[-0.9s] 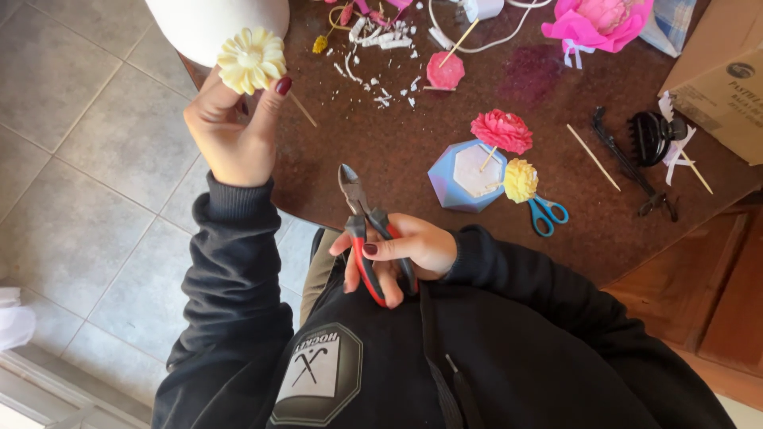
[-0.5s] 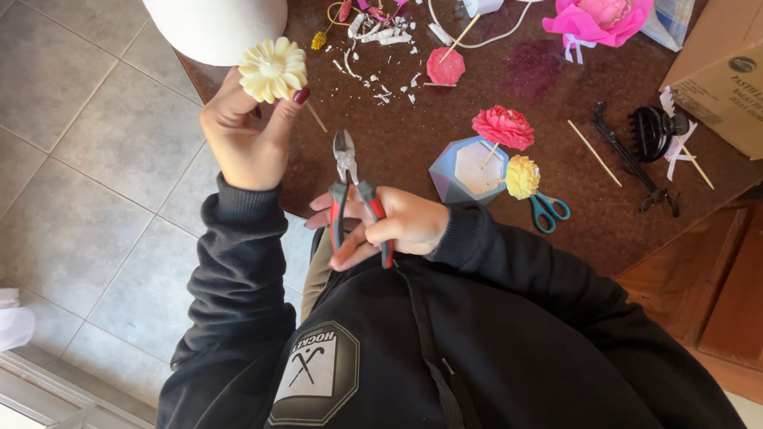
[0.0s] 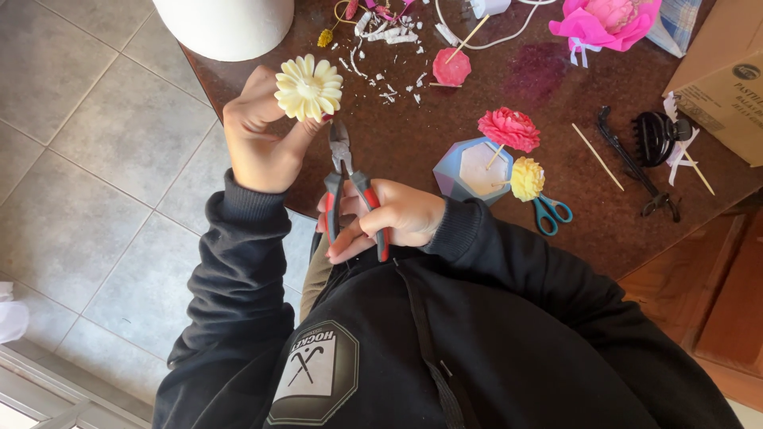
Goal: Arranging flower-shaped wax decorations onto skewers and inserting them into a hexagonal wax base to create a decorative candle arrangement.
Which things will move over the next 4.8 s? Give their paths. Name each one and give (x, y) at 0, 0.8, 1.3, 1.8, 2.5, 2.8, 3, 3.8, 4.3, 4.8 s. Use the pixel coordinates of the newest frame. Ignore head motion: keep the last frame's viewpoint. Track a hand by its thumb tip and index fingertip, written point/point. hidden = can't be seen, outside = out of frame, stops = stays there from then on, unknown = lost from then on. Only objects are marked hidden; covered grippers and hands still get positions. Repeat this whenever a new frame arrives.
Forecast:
cream wax daisy on a skewer: (309, 89) (314, 94) (319, 96) (327, 99) (239, 74) (243, 101) (281, 107) (353, 116) (358, 133) (488, 201)
red and black cutting pliers: (349, 188) (348, 183) (350, 178) (351, 178) (347, 191) (337, 169) (343, 172) (360, 168) stops
small blue-handled scissors: (546, 210) (546, 210) (546, 210) (546, 210) (546, 210) (546, 210) (546, 210) (546, 210) (530, 193) (572, 190)
left hand: (325, 108)/(322, 93) (323, 116)/(326, 100) (330, 118)/(330, 99) (328, 119)/(332, 105) (272, 90)/(266, 76) (281, 117)/(270, 98) (311, 129)/(302, 109) (372, 142)/(370, 128) (378, 163)/(376, 146) (477, 212)/(481, 200)
right hand: (362, 233)/(322, 211) (368, 211)/(318, 206) (360, 195)/(328, 202) (336, 158)/(335, 193) (344, 204)/(329, 200) (340, 187)/(339, 134) (336, 191)/(334, 135) (397, 232)/(399, 192) (534, 210)/(532, 192) (494, 217)/(501, 190)

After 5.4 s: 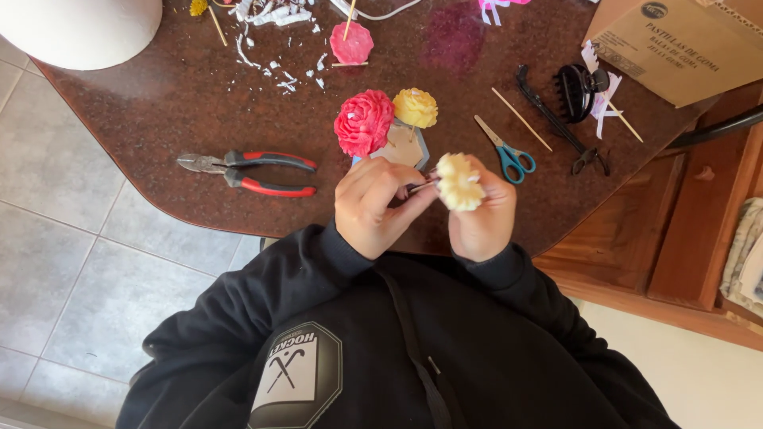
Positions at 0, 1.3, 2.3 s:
cream wax daisy on a skewer: (458, 182) (438, 155) (433, 168)
left hand: (434, 193)/(416, 184) (408, 191)/(401, 175) (407, 189)/(402, 173)
right hand: (441, 189)/(447, 177) (432, 160)/(437, 153) (425, 166)/(433, 156)

